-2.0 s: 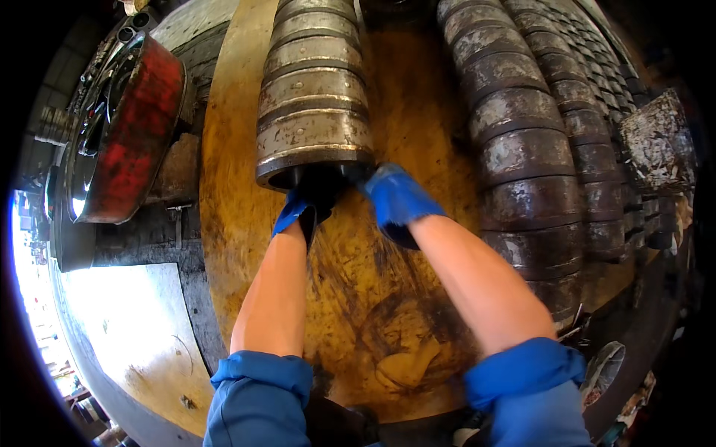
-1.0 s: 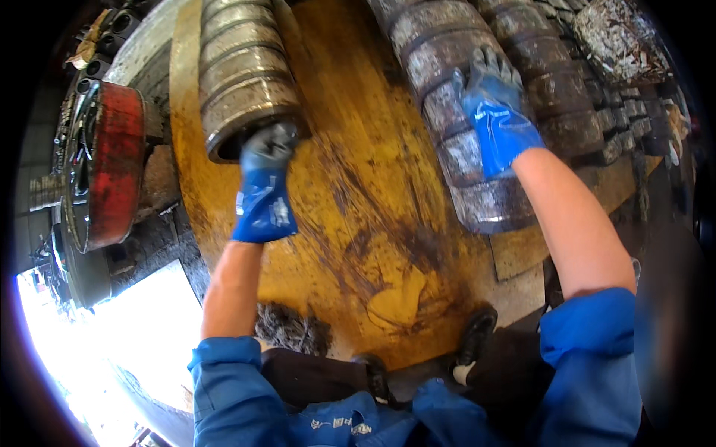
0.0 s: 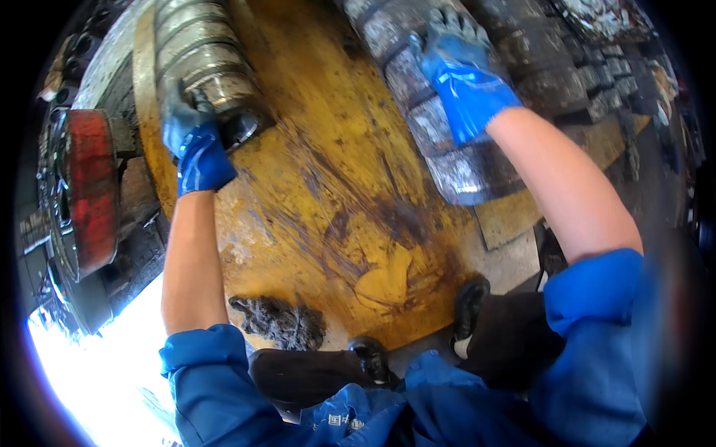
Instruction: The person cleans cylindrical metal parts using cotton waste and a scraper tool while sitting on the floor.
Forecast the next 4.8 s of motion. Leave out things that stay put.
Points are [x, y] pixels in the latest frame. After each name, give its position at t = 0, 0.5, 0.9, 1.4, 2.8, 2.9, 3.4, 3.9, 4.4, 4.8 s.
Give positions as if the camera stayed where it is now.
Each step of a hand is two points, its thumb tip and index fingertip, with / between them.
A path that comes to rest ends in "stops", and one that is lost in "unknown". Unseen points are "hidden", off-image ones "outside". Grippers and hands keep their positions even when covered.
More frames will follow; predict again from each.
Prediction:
thick rusty steel ring: outside outside outside outside outside outside outside outside [310, 69] [315, 82]
left hand: [194, 90]/[176, 80] [188, 104]/[176, 91] [196, 109]/[184, 99] [172, 55]/[160, 51] [198, 18]/[181, 17] [208, 1]/[189, 5] outside outside [270, 85]/[296, 76] [280, 102]/[307, 92]

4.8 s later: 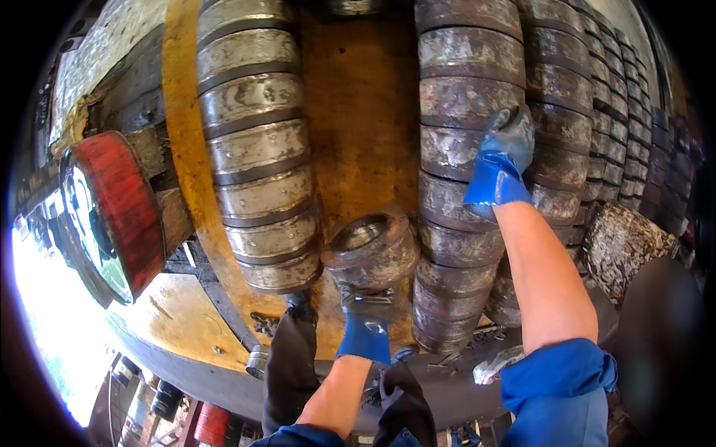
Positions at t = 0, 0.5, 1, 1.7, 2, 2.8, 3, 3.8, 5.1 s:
thick rusty steel ring: [370, 251] [371, 245] [371, 248] [369, 259] [370, 258] [405, 253] stops
thick rusty steel ring: [358, 7] hidden hidden hidden hidden outside outside [365, 90] [371, 208]
left hand: [343, 271]/[362, 257] [336, 273]/[355, 260] [327, 272]/[348, 258] [342, 277]/[362, 268] [343, 283]/[362, 277] outside outside [320, 130]/[343, 127] [366, 150]/[366, 148]

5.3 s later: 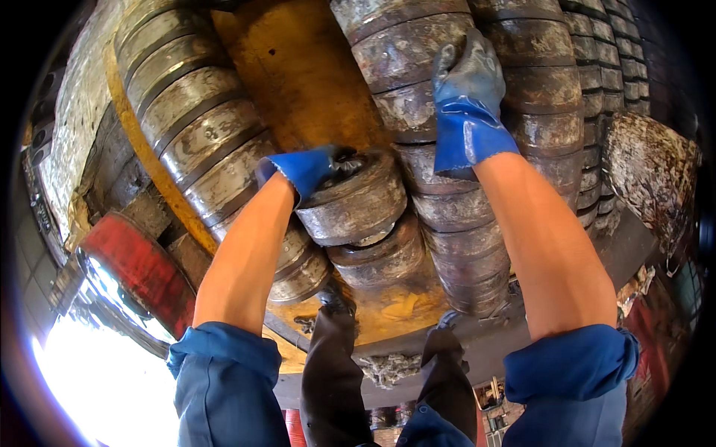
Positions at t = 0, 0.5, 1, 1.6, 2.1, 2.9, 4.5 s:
thick rusty steel ring: [352, 201] [366, 221] [371, 217] stops
thick rusty steel ring: outside outside outside outside outside [344, 169] [358, 195]
left hand: [351, 153]/[355, 150] [359, 168]/[369, 173] [267, 24]/[282, 29] outside [220, 2]/outside [297, 200]/[276, 182] [367, 209]/[330, 194]
right hand: [449, 47]/[475, 30] [446, 43]/[471, 26] [457, 57]/[483, 36] [455, 59]/[483, 37] [457, 58]/[482, 36] [453, 53]/[477, 36] [483, 259]/[502, 235]

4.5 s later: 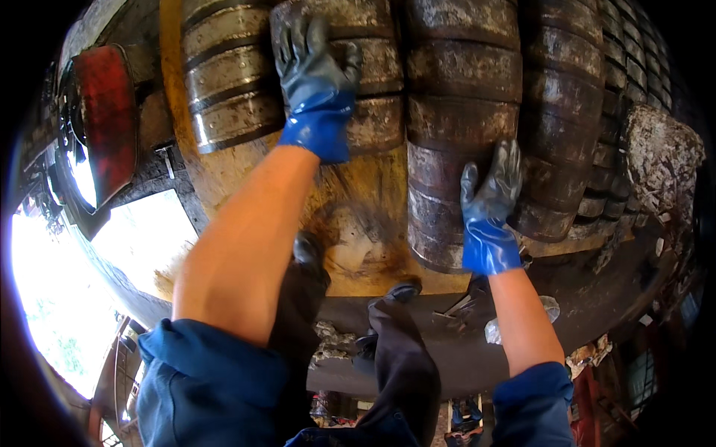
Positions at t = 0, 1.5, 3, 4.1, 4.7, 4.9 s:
thick rusty steel ring: [369, 123] [369, 123] [347, 151] [382, 309] [372, 327] [372, 327]
thick rusty steel ring: [341, 18] hidden [336, 91] stops
left hand: [345, 49]/[313, 13] [378, 403]/[369, 395] [302, 142]/[326, 115] [335, 273]/[350, 268] [393, 284]/[396, 289] [391, 289]/[389, 285]
right hand: [475, 161]/[503, 139] [379, 396]/[379, 393] [446, 228]/[462, 217] [501, 313]/[507, 305] [505, 349]/[512, 345] [510, 402]/[521, 398]

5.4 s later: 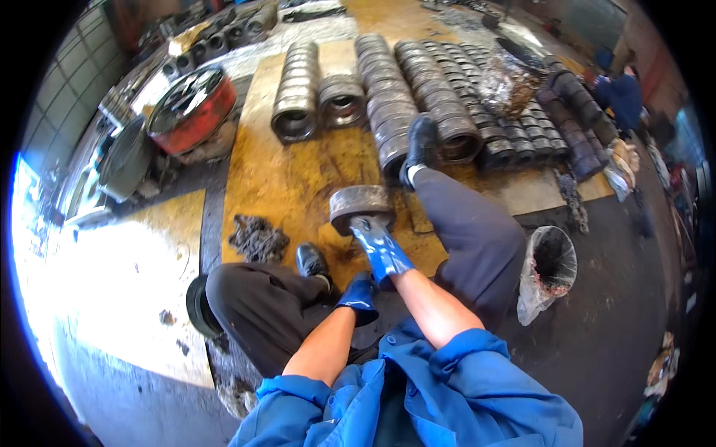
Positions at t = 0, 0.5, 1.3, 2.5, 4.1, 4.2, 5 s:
left hand: [363, 279]/[363, 280] [348, 251]/[358, 252] [340, 223]/[358, 225] [220, 293]/[280, 250] [194, 329]/[169, 266] [219, 328]/[181, 273] [157, 230]/[167, 216]
right hand: [337, 225]/[337, 222] [378, 237]/[381, 235] [352, 231]/[347, 232] [368, 206]/[362, 204] [390, 209]/[390, 206] [389, 210]/[389, 207] [371, 227]/[369, 213]

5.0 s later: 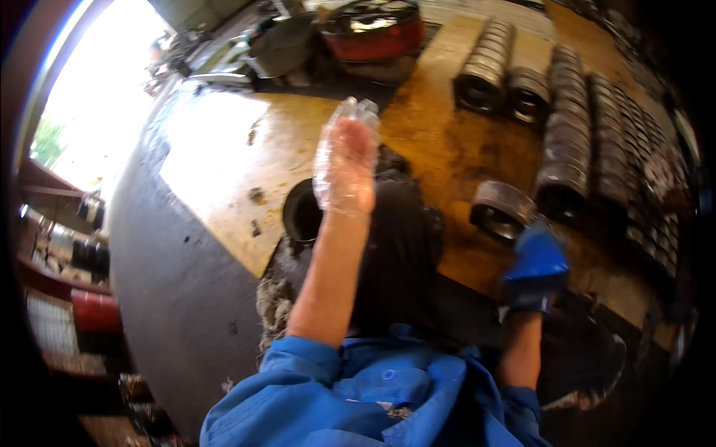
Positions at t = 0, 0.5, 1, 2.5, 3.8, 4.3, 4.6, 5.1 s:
left hand: [330, 127]/[347, 120] [492, 253]/[485, 229] [501, 236]/[494, 225] [259, 209]/[297, 187] [206, 238]/[229, 216] [267, 218]/[291, 202] [286, 206]/[308, 193] [293, 167]/[320, 148]
right hand: [527, 245]/[532, 231] [529, 240]/[535, 224] [543, 232]/[536, 219] [537, 178]/[522, 161] [487, 243]/[469, 248] [464, 271]/[480, 252] [482, 251]/[487, 255] [494, 247]/[482, 252]

